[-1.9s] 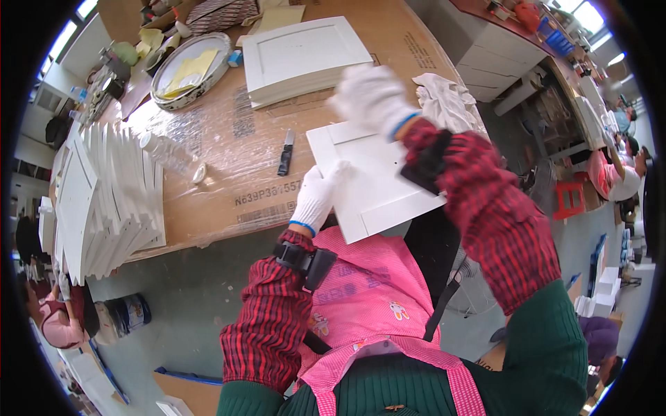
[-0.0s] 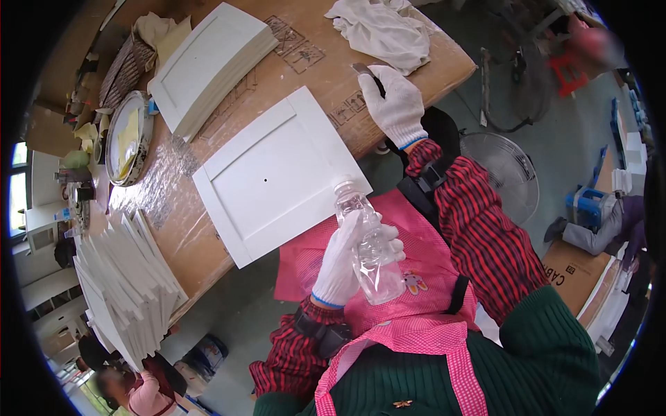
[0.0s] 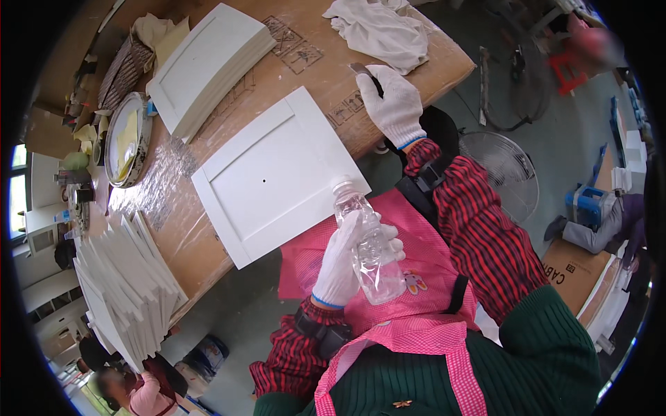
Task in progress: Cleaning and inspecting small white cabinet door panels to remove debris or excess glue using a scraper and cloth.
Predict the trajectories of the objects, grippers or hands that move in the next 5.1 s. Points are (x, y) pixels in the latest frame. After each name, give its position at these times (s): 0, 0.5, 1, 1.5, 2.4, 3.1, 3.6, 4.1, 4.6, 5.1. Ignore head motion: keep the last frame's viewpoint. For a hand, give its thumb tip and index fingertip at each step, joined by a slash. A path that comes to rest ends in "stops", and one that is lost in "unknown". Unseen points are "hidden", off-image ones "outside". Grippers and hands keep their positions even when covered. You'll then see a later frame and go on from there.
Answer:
clear plastic bottle: (367, 244) (382, 257) (391, 258) (377, 263) (154, 238) (159, 189) (149, 192) (140, 203) (144, 188) (144, 192)
black-handled scraper knife: (369, 78) (368, 78) (369, 79) (370, 80) (359, 88) (348, 118) (340, 115) (343, 114) (342, 110) (317, 102)
left hand: (347, 213)/(378, 218) (363, 229)/(389, 233) (376, 231)/(398, 236) (361, 236)/(385, 235) (182, 230)/(170, 232) (157, 195)/(154, 193) (156, 174)/(157, 182) (132, 198)/(141, 183) (162, 180)/(153, 178) (208, 183)/(188, 181)
right hand: (362, 75)/(366, 71) (359, 75)/(364, 71) (359, 77)/(365, 71) (360, 77)/(365, 72) (354, 88)/(354, 76) (344, 118)/(336, 107) (347, 112)/(340, 100) (343, 113)/(338, 101) (341, 110)/(337, 98) (318, 105)/(313, 98)

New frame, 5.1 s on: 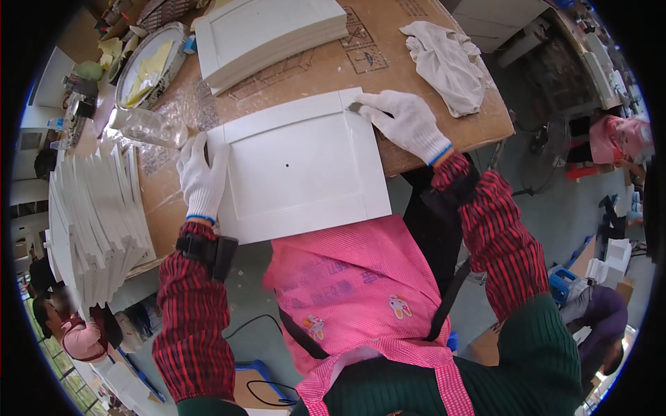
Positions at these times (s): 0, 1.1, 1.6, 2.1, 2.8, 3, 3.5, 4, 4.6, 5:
black-handled scraper knife: (365, 110) (363, 145) (371, 156) (369, 160) (373, 174) (371, 177) (372, 173) (372, 174) (374, 185) (373, 175)
right hand: (365, 113)/(361, 104) (370, 161)/(354, 149) (378, 169)/(362, 159) (379, 171)/(362, 161) (383, 180)/(366, 171) (380, 179)/(364, 169) (384, 175)/(363, 165) (393, 176)/(362, 169) stops

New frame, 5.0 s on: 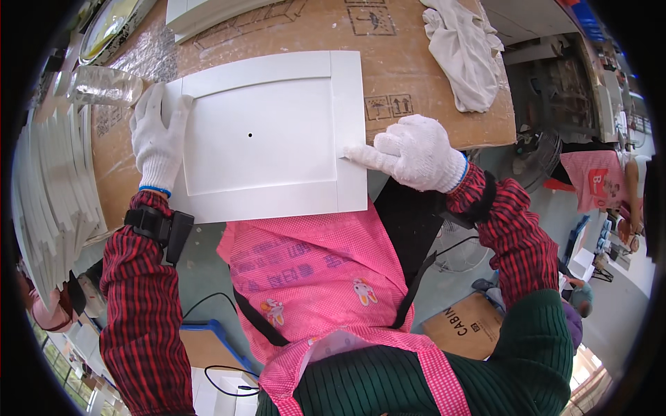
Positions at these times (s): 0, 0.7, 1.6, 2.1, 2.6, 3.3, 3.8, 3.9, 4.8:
black-handled scraper knife: (353, 157) (354, 157) (357, 196) (356, 187) (350, 199) (355, 197) (362, 183) (365, 169) (361, 183)
right hand: (382, 161)/(343, 152) (382, 157)/(344, 147) (384, 196)/(347, 187) (380, 194)/(345, 183) (370, 203)/(345, 191) (366, 204)/(348, 189) (381, 192)/(357, 175) (381, 177)/(360, 161) (386, 183)/(355, 168)

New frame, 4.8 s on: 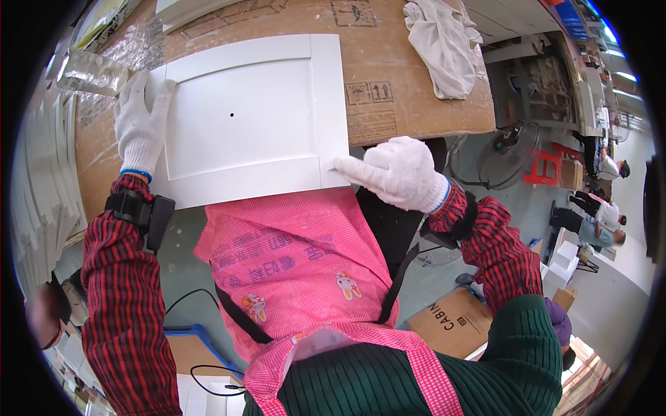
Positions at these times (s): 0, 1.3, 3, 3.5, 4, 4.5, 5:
black-handled scraper knife: (342, 170) (338, 101) (348, 24) (325, 46) (322, 61) (327, 86) (326, 42)
right hand: (368, 169)/(336, 154) (351, 119)/(330, 107) (343, 38)/(336, 25) (337, 60)/(319, 41) (335, 61)/(319, 48) (341, 95)/(324, 82) (338, 51)/(322, 40)

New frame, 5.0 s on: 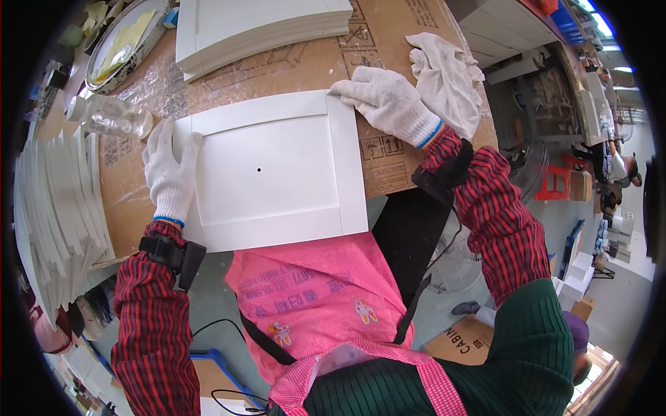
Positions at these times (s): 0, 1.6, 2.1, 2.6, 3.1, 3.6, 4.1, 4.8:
white cabinet door panel: (268, 170) (272, 132) (280, 142) (286, 146) (287, 147) (290, 145) (288, 143) (269, 139)
black-handled scraper knife: (337, 95) (382, 206) (374, 145) (372, 147) (331, 194) (377, 135) (303, 189) hidden
left hand: (193, 138)/(167, 122) (195, 134)/(169, 121) (205, 136)/(181, 118) (216, 141)/(200, 118) (218, 141)/(201, 119) (221, 140)/(203, 120) (221, 137)/(204, 118) (206, 136)/(193, 118)
right hand: (349, 104)/(333, 94) (379, 212)/(380, 193) (375, 150)/(375, 134) (368, 160)/(363, 142) (350, 186)/(341, 172) (372, 143)/(369, 131) (321, 195)/(309, 177) (308, 183)/(308, 176)

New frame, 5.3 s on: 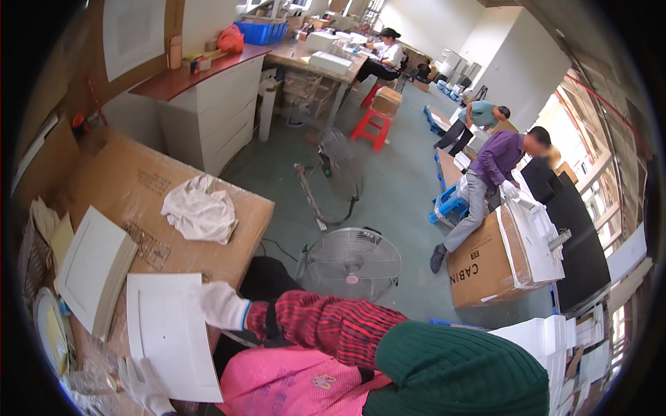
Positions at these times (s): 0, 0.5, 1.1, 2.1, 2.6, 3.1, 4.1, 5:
white cabinet door panel: (170, 336) (164, 317) (162, 299) (161, 321) (155, 326) (163, 329) (179, 325) (179, 327)
left hand: (140, 363)/(127, 360) (138, 355)/(126, 353) (133, 351)/(125, 346) (139, 355)/(128, 352) (135, 356)/(125, 354) (136, 358)/(125, 355) (147, 355)/(132, 351) (146, 356)/(131, 353)
right hand: (196, 304)/(192, 299) (207, 345)/(209, 344) (213, 383)/(212, 379) (193, 295)/(192, 290) (213, 374)/(213, 370) (204, 337)/(199, 332) (213, 356)/(200, 353) (204, 288)/(198, 286)

